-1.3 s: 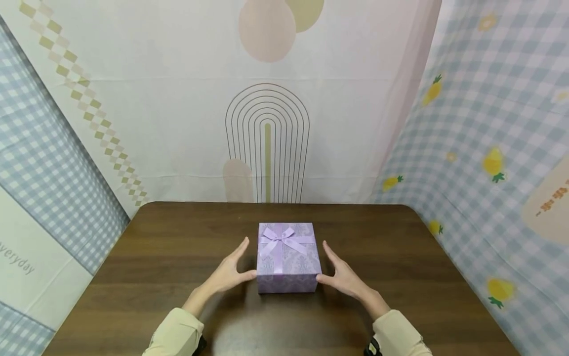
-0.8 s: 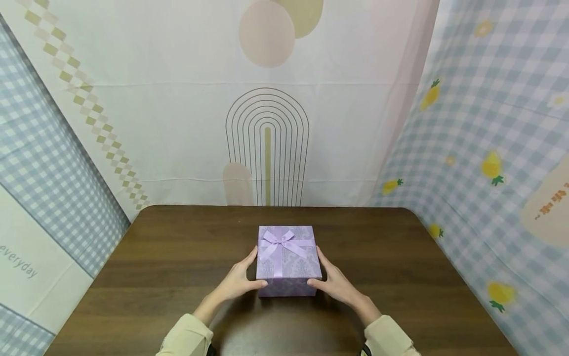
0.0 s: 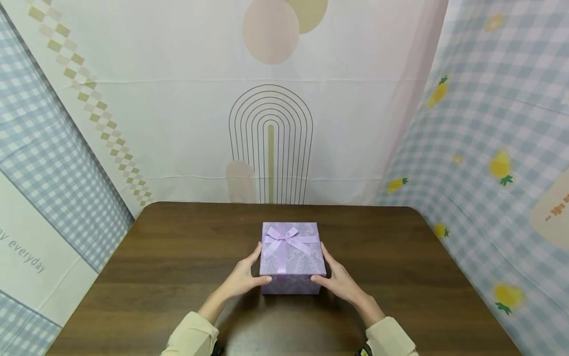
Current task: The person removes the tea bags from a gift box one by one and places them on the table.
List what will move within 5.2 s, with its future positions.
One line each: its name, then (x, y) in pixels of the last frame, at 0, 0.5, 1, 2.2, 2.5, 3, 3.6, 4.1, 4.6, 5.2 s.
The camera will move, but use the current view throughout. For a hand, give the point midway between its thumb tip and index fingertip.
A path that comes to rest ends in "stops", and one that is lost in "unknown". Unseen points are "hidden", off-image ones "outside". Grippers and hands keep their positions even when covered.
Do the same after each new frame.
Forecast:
purple gift box lid with bow: (292, 248) (293, 240) (279, 236) (227, 245) (215, 249) (205, 256) (208, 267) stops
left hand: (268, 260) (268, 252) (253, 248) (202, 260) (189, 264) (180, 269) (184, 277) (186, 283) (184, 279) (222, 262)
right hand: (318, 259) (320, 252) (307, 247) (257, 254) (246, 257) (234, 264) (236, 276) (237, 280) (236, 279) (257, 244)

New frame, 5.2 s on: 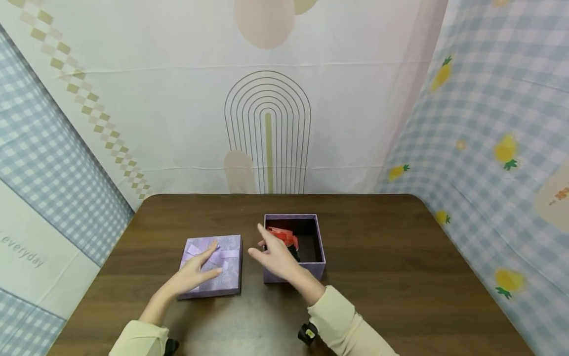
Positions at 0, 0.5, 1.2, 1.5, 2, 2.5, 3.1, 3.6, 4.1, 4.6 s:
left hand: (222, 255) (248, 248) (269, 246) stops
right hand: (256, 236) (283, 224) (289, 232) (288, 243) (285, 247) (287, 247) (288, 242) (287, 236) (278, 239) (277, 242)

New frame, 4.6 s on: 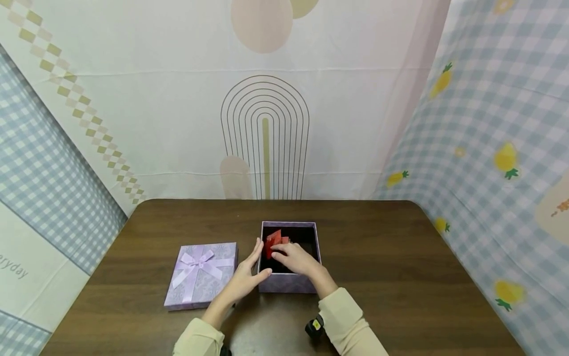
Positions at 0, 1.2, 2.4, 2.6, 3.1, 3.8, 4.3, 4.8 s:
red and black tea bag: (274, 244) (307, 225) (341, 250) stops
right hand: (274, 251) (316, 227) (350, 249) (350, 250) (350, 250) (348, 251) (348, 242) (340, 232)

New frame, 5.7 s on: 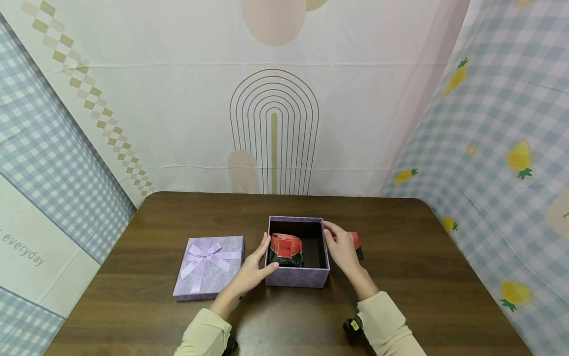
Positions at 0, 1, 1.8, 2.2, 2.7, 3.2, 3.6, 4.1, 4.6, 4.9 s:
red and black tea bag: (286, 249) (286, 249) (285, 248) (283, 247) (283, 242) (282, 244) (282, 245) (282, 238) (287, 231) (293, 224)
right hand: (325, 225) (294, 236) (290, 251) (290, 247) (291, 242) (287, 244) (283, 251) (285, 244) (294, 237) (303, 230)

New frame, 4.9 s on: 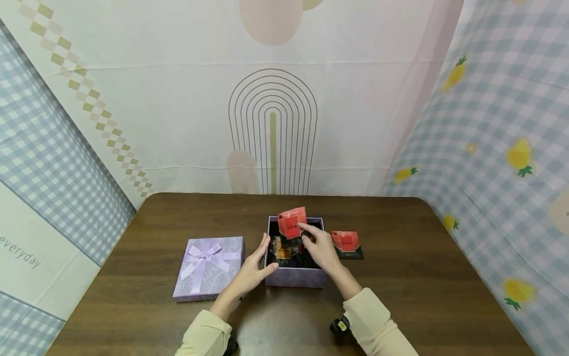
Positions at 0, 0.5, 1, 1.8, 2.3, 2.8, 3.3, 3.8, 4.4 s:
red and black tea bag: (293, 224) (318, 219) (350, 215) (376, 225) (381, 228) (380, 239) (378, 245) stops
right hand: (302, 230) (330, 223) (362, 221) (386, 228) (393, 230) (390, 241) (389, 248) (391, 248) (379, 236)

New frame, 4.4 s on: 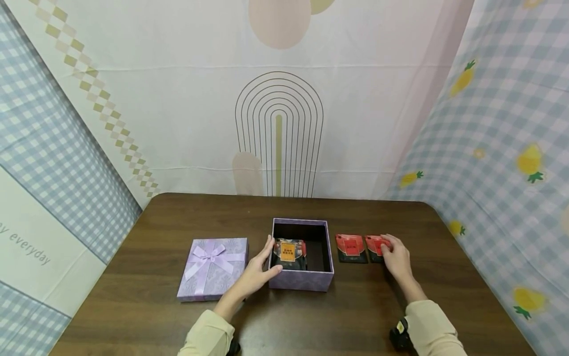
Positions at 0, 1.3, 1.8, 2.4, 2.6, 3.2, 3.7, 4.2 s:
right hand: (384, 240) (336, 232) (322, 232) (309, 233) (306, 235) (297, 251) (296, 250) (294, 246)

